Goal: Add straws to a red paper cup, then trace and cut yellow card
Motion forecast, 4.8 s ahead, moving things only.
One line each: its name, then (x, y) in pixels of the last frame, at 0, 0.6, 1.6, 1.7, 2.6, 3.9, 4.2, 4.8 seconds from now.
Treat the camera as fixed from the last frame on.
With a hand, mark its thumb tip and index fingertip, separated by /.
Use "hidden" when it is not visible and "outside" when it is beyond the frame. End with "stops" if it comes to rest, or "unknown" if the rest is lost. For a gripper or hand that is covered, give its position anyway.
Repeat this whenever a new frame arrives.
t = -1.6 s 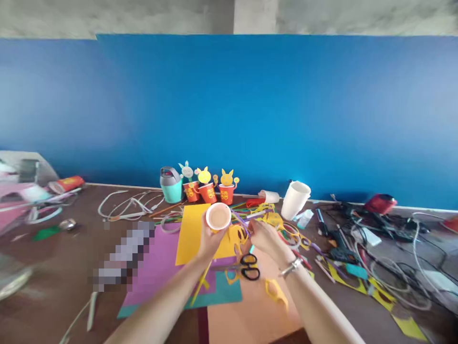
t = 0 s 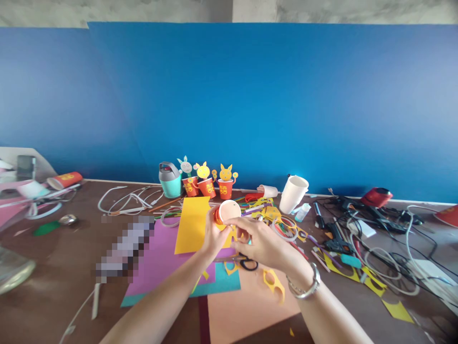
red paper cup: (227, 213) (230, 195) (220, 192) (225, 195) (233, 199) (229, 195) (228, 193) (239, 199)
long wooden stick: hidden hidden (256, 172) (249, 177) (252, 181) (258, 183) (258, 183) (269, 171)
left hand: (228, 222)/(219, 207) (239, 202)/(233, 192) (218, 186)/(227, 190) (224, 189)/(234, 195) (232, 193)/(241, 200) (235, 194)/(232, 195) (238, 196)/(230, 190) (239, 209)/(235, 191)
right hand: (238, 240)/(225, 227) (255, 204)/(250, 190) (254, 201)/(255, 205) (243, 206)/(254, 210) (239, 207)/(248, 208) (242, 205)/(249, 214) (243, 206)/(251, 214) (259, 194)/(254, 192)

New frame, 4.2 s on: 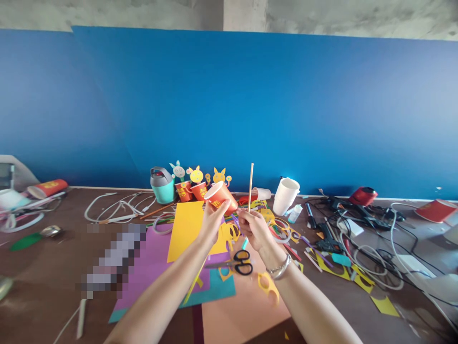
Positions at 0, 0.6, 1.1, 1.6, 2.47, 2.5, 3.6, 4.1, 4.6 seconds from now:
red paper cup: (221, 199) (232, 204) (240, 210) (241, 210) (234, 205) (234, 205) (236, 208) (237, 210) (231, 204)
long wooden stick: (250, 187) (261, 175) (248, 180) (252, 178) (262, 170) (264, 168) (282, 219) (280, 218) (296, 204)
left hand: (231, 201)/(224, 195) (233, 214)/(228, 196) (232, 218)/(235, 199) (233, 218)/(236, 201) (234, 216)/(226, 199) (235, 217)/(226, 199) (238, 218)/(232, 202) (239, 219)/(232, 203) (237, 214)/(224, 197)
right hand: (236, 211)/(244, 219) (251, 198)/(247, 197) (247, 203)/(249, 208) (248, 203)/(250, 205) (265, 193)/(258, 194) (265, 194)/(259, 194) (250, 205)/(243, 206) (251, 205)/(244, 207) (263, 196)/(256, 199)

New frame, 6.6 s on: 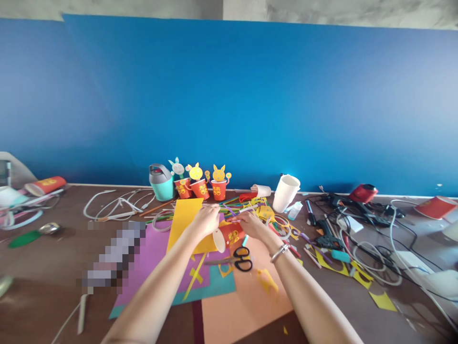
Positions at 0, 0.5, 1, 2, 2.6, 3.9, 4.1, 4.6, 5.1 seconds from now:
purple straw: hidden hidden hidden (223, 198) (226, 201) (226, 199) (227, 198) (234, 191) (248, 184)
purple straw: hidden hidden hidden (224, 202) (227, 206) (227, 204) (227, 204) (226, 217) (233, 207)
left hand: (216, 214)/(222, 210) (219, 210)/(225, 202) (222, 210)/(227, 208) (227, 196)/(225, 199) (227, 195)/(229, 196) (227, 196)/(227, 200) (228, 195)/(227, 201) (234, 201)/(232, 195) (240, 213)/(239, 204)

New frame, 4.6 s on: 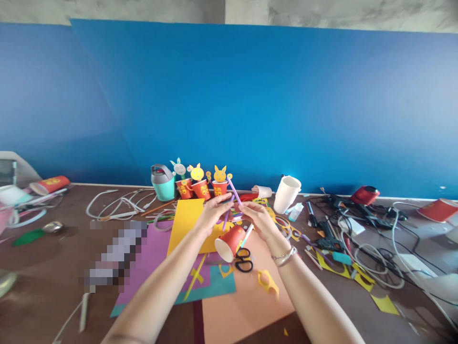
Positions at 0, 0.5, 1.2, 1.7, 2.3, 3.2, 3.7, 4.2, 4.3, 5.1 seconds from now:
purple straw: (235, 192) (249, 185) (233, 195) (239, 192) (239, 190) (236, 192) (235, 194) (246, 183) (249, 182) (227, 201)
purple straw: (227, 217) (234, 207) (234, 218) (231, 206) (232, 203) (231, 205) (227, 204) (230, 207) (238, 211) (225, 200)
left hand: (235, 201)/(233, 195) (241, 213)/(240, 205) (238, 209)/(234, 219) (232, 202)/(230, 210) (230, 199)/(231, 208) (230, 199)/(231, 203) (238, 209)/(233, 205) (239, 211)/(238, 206) (237, 214)/(241, 209) (232, 201)/(232, 200)
right hand: (239, 206)/(237, 208) (249, 198)/(246, 197) (239, 207)/(235, 209) (243, 203)/(240, 208) (243, 202)/(239, 205) (241, 204)/(239, 207) (240, 205)/(237, 206) (249, 199)/(244, 199) (251, 198)/(246, 198) (238, 210)/(237, 222)

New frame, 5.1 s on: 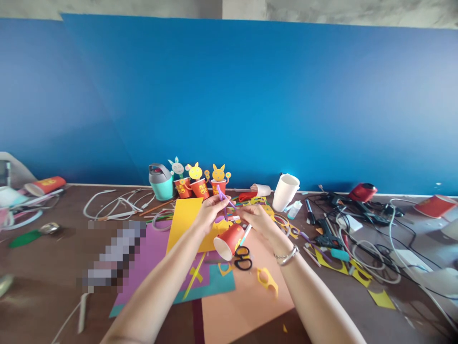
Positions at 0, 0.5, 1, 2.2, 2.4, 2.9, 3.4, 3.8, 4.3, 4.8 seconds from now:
purple straw: (226, 200) (223, 209) (217, 202) (205, 190) (204, 188) (214, 199) (225, 202) (216, 203) (223, 205) (210, 205)
purple straw: (223, 199) (220, 212) (217, 206) (206, 194) (205, 192) (214, 203) (225, 206) (218, 208) (224, 208) (212, 211)
blue straw: hidden hidden hidden hidden hidden (238, 193) (233, 202) (241, 193) (226, 204) (213, 201)
pale pink straw: hidden hidden (246, 198) (236, 218) (236, 218) hidden hidden hidden hidden hidden
left hand: (231, 200)/(230, 198) (228, 209)/(223, 207) (226, 205)/(224, 203) (213, 188)/(215, 191) (212, 189)/(214, 191) (221, 192)/(223, 197) (231, 200)/(229, 194) (223, 196)/(219, 193) (226, 196)/(227, 199) (216, 191)/(216, 195)
right hand: (236, 209)/(236, 221) (246, 219)/(243, 220) (245, 200)/(244, 205) (232, 202)/(226, 202) (231, 203)/(227, 204) (238, 194)/(239, 200) (231, 204)/(229, 205) (238, 195)/(237, 195) (231, 208)/(219, 203) (234, 212)/(230, 214)

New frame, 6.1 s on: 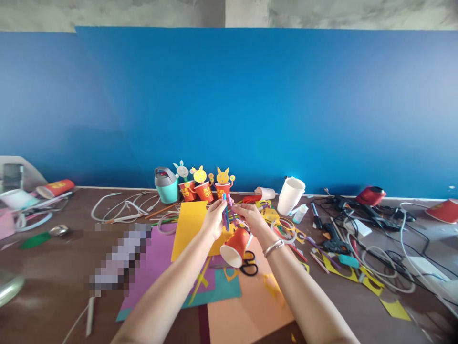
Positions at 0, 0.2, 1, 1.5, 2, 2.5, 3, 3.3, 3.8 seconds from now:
purple straw: (225, 214) (229, 215) (234, 221) (232, 220) (216, 204) (206, 194) (206, 206) (208, 200) (213, 200)
purple straw: (226, 218) (230, 219) (233, 226) (231, 224) (215, 209) (206, 199) (208, 210) (211, 205) (216, 205)
blue straw: (227, 212) (230, 212) (237, 219) (235, 218) (245, 214) (248, 222) (252, 230) (252, 230) hidden
pale pink straw: hidden hidden hidden hidden hidden hidden (226, 197) (220, 202) (221, 209)
left hand: (229, 198)/(230, 200) (231, 200)/(233, 201) (242, 208)/(245, 209) (243, 208)/(243, 208) (223, 195)/(223, 195) (211, 188)/(212, 190) (203, 188)/(205, 189) (207, 187)/(209, 185) (209, 186)/(211, 184)
right hand: (231, 208)/(234, 212) (229, 208)/(231, 212) (237, 200)/(235, 203) (238, 200)/(235, 203) (249, 198)/(249, 208) (238, 213)/(236, 214) (246, 211)/(244, 214) (242, 220)/(240, 223) (240, 232)/(240, 234)

